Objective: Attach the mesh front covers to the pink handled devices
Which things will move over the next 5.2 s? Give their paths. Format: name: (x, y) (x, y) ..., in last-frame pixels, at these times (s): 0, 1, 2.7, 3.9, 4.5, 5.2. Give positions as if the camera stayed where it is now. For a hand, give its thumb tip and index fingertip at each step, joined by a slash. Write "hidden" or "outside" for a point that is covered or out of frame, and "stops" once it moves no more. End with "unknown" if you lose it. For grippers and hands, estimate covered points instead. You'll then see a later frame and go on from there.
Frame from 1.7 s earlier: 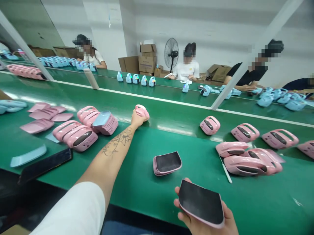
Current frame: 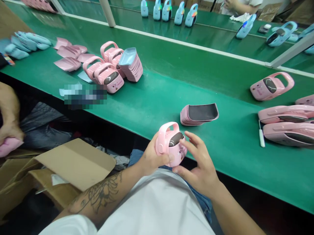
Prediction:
pink handled device: (171, 145) (184, 150) (183, 150) (198, 150) (219, 160) outside
pink mesh front cover: (178, 153) (188, 157) (182, 157) (198, 156) (216, 169) outside
left hand: (175, 158)/(174, 129) (176, 146)/(183, 132) unknown
right hand: (172, 168)/(178, 141) (190, 152)/(173, 146) (174, 156)/(185, 132) (191, 157)/(199, 131) (212, 160)/(219, 140) (223, 152)/(247, 143)

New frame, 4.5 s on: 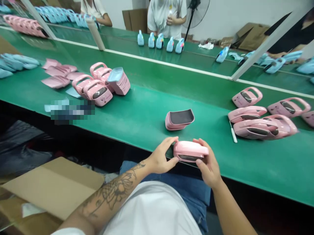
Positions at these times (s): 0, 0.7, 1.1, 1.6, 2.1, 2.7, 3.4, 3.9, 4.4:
pink handled device: (190, 151) hidden (225, 86) (207, 79) (223, 65) stops
pink mesh front cover: (189, 160) hidden (219, 90) (204, 82) (219, 68) stops
left hand: (178, 160)/(181, 139) (201, 143)/(206, 129) (157, 87)/(157, 90) (169, 96)/(168, 99) (173, 101)/(176, 104) (175, 102)/(178, 106) (175, 104)/(176, 108) (177, 106)/(178, 110) (177, 104)/(179, 109)
right hand: (195, 159)/(199, 141) (202, 150)/(218, 140) (211, 94)/(217, 95) (207, 88)/(212, 88) (197, 105)/(191, 109) (192, 109)/(183, 113) (189, 110)/(183, 115) stops

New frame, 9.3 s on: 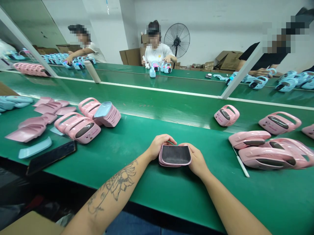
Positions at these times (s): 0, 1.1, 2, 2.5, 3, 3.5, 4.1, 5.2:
left hand: (170, 136)/(174, 143) (171, 137)/(174, 143) (171, 137)/(174, 143) (171, 137)/(174, 143) (171, 136)/(174, 143) (161, 134)/(161, 134) (166, 131)/(165, 133) (160, 130)/(162, 130)
right hand: (183, 145)/(177, 147) (184, 145)/(177, 147) (183, 145)/(177, 147) (183, 144)/(177, 148) (183, 145)/(178, 149) (193, 141)/(188, 143) (191, 144)/(187, 146) (189, 143)/(185, 146)

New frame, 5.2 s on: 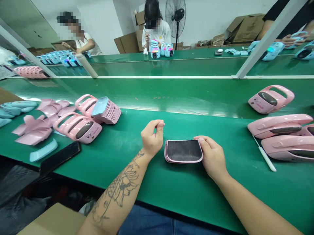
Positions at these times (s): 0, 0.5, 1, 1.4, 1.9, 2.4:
left hand: (162, 124)/(165, 123) (155, 119)/(154, 121) (157, 118)/(156, 117) (168, 124)/(168, 125) stops

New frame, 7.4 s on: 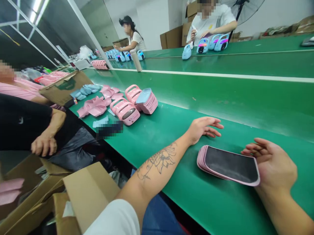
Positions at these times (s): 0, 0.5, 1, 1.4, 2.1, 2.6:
left hand: (215, 120)/(217, 123) (229, 134)/(227, 133) (228, 133)/(226, 134) (224, 130)/(223, 132) stops

